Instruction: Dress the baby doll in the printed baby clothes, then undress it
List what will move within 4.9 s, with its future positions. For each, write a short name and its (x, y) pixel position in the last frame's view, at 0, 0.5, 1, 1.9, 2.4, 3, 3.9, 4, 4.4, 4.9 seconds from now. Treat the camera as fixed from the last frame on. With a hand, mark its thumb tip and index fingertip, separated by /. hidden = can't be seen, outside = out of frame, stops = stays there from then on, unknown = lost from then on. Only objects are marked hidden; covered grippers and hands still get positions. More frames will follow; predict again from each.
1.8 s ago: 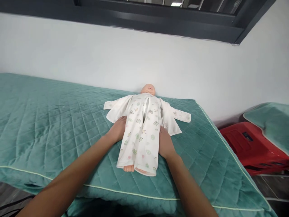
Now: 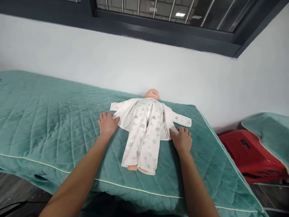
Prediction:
white printed baby shirt: (148, 102) (144, 102) (142, 107) (147, 111) (150, 112) stops
left hand: (118, 117)/(113, 115) (117, 117)/(116, 117) (126, 112)/(124, 113) (138, 103)/(141, 101) (147, 95)/(149, 96) (147, 94)/(148, 95) (151, 96)/(152, 97) (151, 97)/(152, 98) stops
right hand: (172, 128)/(176, 130) (167, 125)/(170, 123) unknown

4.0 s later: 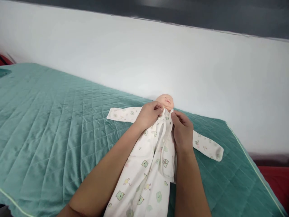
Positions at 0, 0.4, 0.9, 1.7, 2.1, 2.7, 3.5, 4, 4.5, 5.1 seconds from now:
left hand: (163, 109)/(165, 111) (162, 111)/(165, 112) (162, 111)/(166, 113) (158, 114)/(165, 110) (159, 111)/(167, 112) (158, 110)/(166, 113) (159, 122)/(161, 122) (159, 124)/(158, 125) (160, 122)/(157, 125) (162, 122)/(163, 124)
right hand: (172, 114)/(169, 113) (169, 113)/(166, 111) (164, 114)/(164, 113) (162, 115)/(164, 113) (166, 116)/(166, 114) (166, 120)/(161, 115) (162, 129)/(166, 128) (165, 127)/(167, 128) (166, 123)/(166, 123) (169, 122)/(166, 122)

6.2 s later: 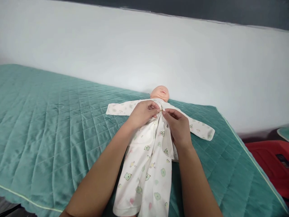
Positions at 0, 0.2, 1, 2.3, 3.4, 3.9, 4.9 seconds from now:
left hand: (161, 109)/(160, 111) (160, 110)/(160, 111) (160, 112)/(160, 113) (159, 125)/(157, 126) (159, 123)/(156, 123) (158, 126)/(155, 125) (155, 130)/(158, 126)
right hand: (163, 112)/(163, 111) (163, 112)/(163, 111) (158, 114)/(162, 111) (160, 123)/(168, 133) (161, 114)/(160, 127) stops

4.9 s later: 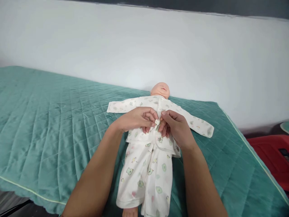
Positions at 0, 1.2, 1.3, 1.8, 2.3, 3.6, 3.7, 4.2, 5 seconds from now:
left hand: (155, 126)/(158, 122) (155, 106)/(154, 101) (154, 105)/(155, 100) (164, 108)/(165, 99) (159, 103)/(160, 96) stops
right hand: (161, 111)/(161, 121) (171, 108)/(169, 116) (173, 108)/(171, 113) (161, 113)/(162, 104) (159, 106)/(158, 99) (162, 106)/(160, 100) (161, 106)/(160, 100) (161, 106)/(159, 100) (162, 106)/(162, 99)

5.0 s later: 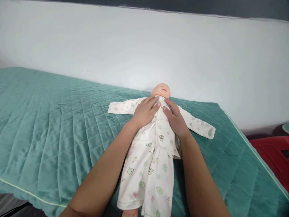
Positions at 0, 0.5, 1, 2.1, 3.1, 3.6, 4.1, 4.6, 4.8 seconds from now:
left hand: (160, 103)/(160, 97) (159, 103)/(160, 98) (159, 103)/(160, 99) (127, 107)/(127, 99) (109, 112)/(115, 103) (109, 110)/(113, 103) (112, 112)/(115, 104) (111, 109)/(113, 103) (111, 107)/(113, 103)
right hand: (163, 107)/(163, 100) (164, 106)/(163, 100) (164, 108)/(163, 100) (182, 117)/(185, 111) (201, 131)/(204, 126) unknown

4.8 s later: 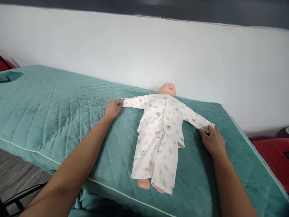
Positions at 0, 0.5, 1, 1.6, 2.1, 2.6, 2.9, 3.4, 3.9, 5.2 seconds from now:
white printed baby pants: (156, 158) (156, 158) (156, 158) (156, 158) (156, 151) (157, 158) (158, 160) (159, 157) (158, 162) (161, 150)
left hand: (121, 103)/(122, 99) (117, 100)/(120, 97) (116, 104)/(119, 100) (132, 153)/(138, 152) (135, 177)/(137, 176) (131, 187)/(133, 182) (148, 191)/(156, 182) (152, 184)/(156, 179) (147, 193)/(153, 193) (159, 133)/(161, 135)
right hand: (200, 128)/(205, 127) (202, 128)/(208, 126) (201, 132)/(207, 126) (180, 179)/(181, 163) (152, 182)/(145, 176) (158, 199)/(150, 192) (171, 196)/(172, 183) (171, 188)/(168, 188) (176, 199)/(175, 201) (168, 135)/(166, 131)

